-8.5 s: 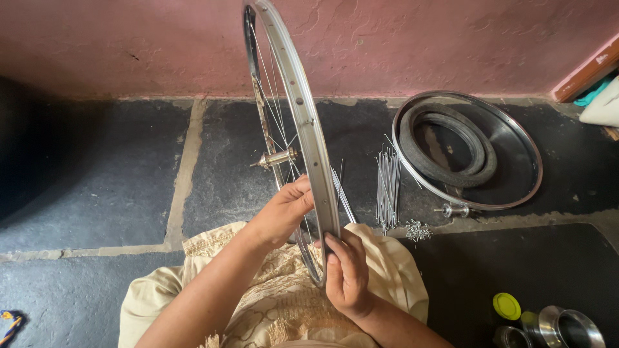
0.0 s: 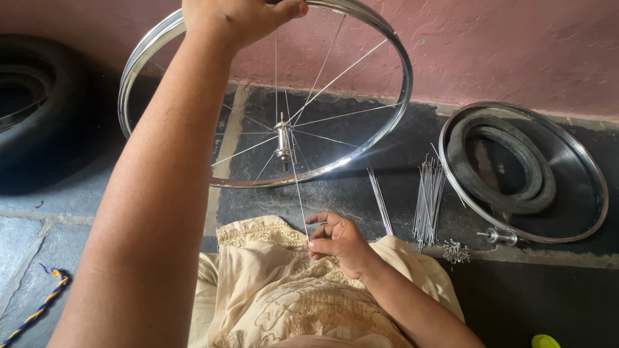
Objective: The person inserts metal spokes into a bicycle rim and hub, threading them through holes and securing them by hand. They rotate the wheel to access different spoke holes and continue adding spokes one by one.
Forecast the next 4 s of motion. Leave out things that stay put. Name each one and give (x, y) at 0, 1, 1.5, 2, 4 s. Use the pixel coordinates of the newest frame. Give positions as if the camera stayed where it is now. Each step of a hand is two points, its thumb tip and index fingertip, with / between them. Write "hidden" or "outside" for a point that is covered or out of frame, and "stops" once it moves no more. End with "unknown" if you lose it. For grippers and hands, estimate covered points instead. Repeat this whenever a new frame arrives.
partly spoked bicycle wheel with hub: (276, 106) hidden hidden hidden (327, 95)
single metal spoke: (297, 184) (299, 156) (298, 163) (291, 138) hidden
right hand: (311, 243)/(307, 221) (311, 197)/(323, 169) (304, 208)/(298, 203) (291, 155)/(288, 155) (377, 234)/(384, 220)

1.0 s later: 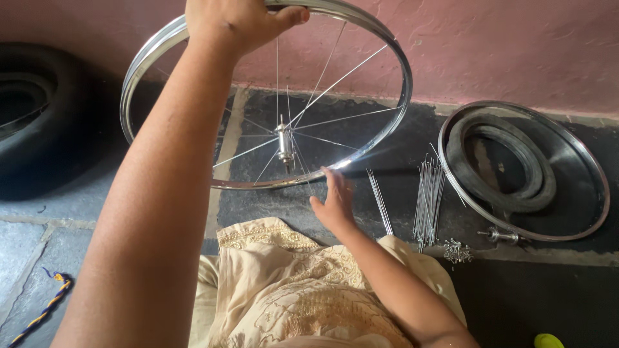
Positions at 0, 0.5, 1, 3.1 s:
single metal spoke: (299, 158) (298, 165) (291, 140) hidden
right hand: (311, 199)/(323, 170) (304, 210)/(299, 205) (291, 157)/(287, 157) (378, 235)/(385, 220)

